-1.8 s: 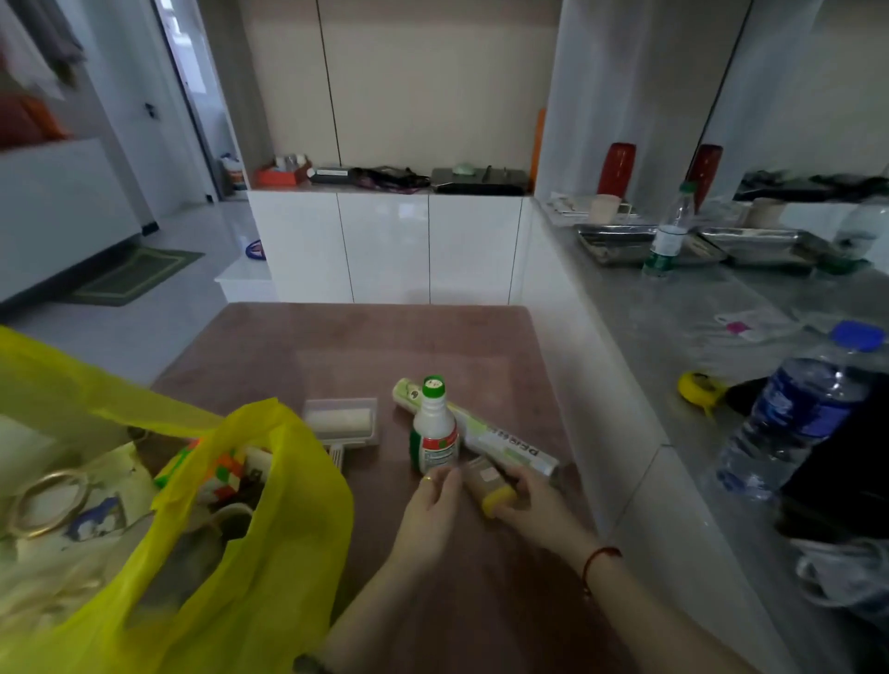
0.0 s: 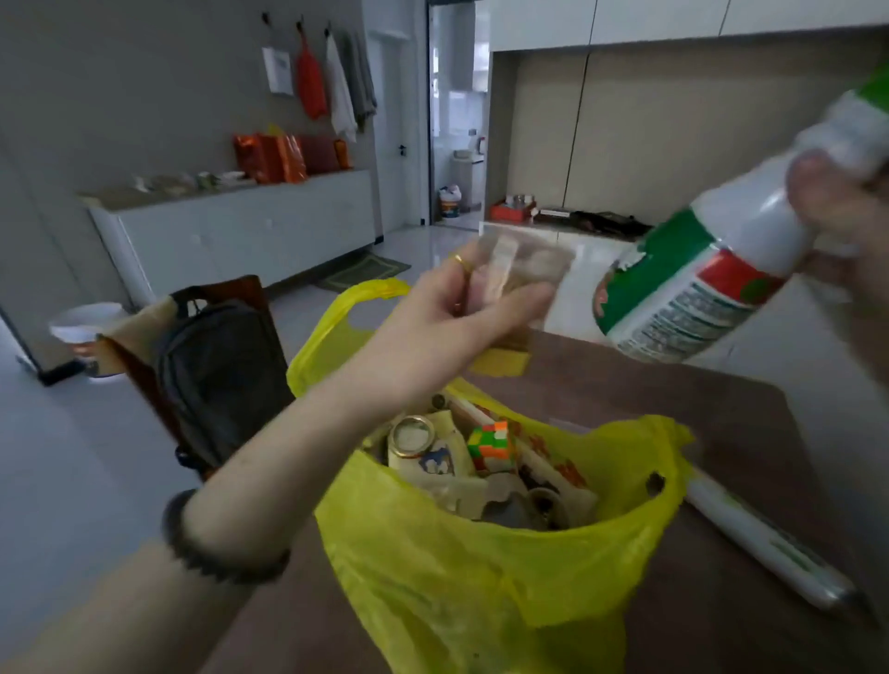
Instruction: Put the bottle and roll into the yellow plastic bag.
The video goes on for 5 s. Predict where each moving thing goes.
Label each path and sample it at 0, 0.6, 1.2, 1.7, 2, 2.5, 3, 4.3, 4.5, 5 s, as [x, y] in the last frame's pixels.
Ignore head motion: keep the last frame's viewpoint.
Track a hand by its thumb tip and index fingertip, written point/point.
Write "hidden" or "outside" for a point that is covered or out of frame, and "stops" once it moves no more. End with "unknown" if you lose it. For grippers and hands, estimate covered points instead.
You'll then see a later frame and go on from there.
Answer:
white bottle with green cap: [729, 250] [405, 375] [411, 486] [408, 527] stops
small clear box with yellow lid: [510, 299] hidden hidden hidden hidden hidden [364, 474] stops
yellow plastic bag: [486, 528] [480, 529] [460, 522] [459, 529] [469, 538] [467, 485] [450, 471] stops
green and white cling film roll: [757, 532] [757, 532] [757, 532] [757, 532] [757, 532] [757, 532] [757, 532] [696, 497] [696, 482] [836, 197]
left hand: [559, 296]/[554, 267] [377, 396]/[371, 394] [361, 267]/[360, 282] [359, 250]/[366, 258] [371, 238]/[380, 246] [321, 186]/[325, 199] [357, 169]/[357, 137] [698, 490]/[685, 494] [777, 475]/[718, 486] outside/[880, 178]
right hand: [826, 141]/[771, 135] [443, 345]/[454, 333] [463, 452]/[487, 449] [531, 467]/[537, 386] [629, 472]/[642, 549] [662, 255]/[660, 252] [739, 282]/[691, 319] [734, 538]/[745, 496] [735, 543]/[742, 498] [761, 302]/[845, 231]

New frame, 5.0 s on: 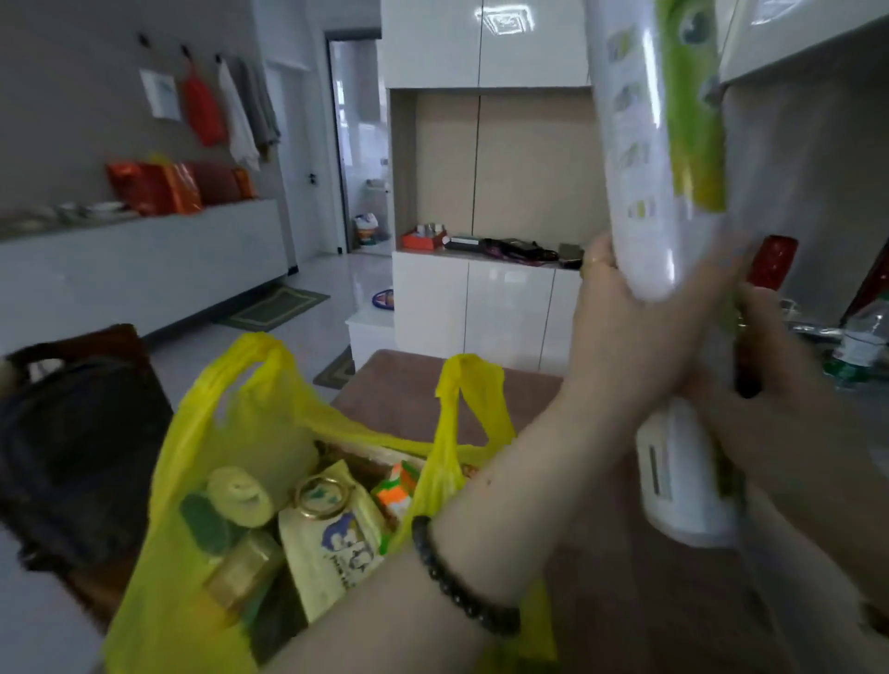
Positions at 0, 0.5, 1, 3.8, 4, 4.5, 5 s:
yellow plastic bag: [320, 535] [396, 560] [378, 567] [320, 573] [320, 573] [255, 633] [235, 627]
green and white cling film roll: [674, 250] [278, 204] [307, 516] [356, 581] stops
white lint roller with clear cover: hidden hidden hidden hidden [372, 167] [372, 484] [392, 511]
left hand: [743, 241]/[704, 236] [209, 407]/[222, 342] [184, 297]/[187, 298] unknown
right hand: [620, 358]/[682, 288] [220, 331]/[294, 264] [271, 566]/[315, 505] unknown

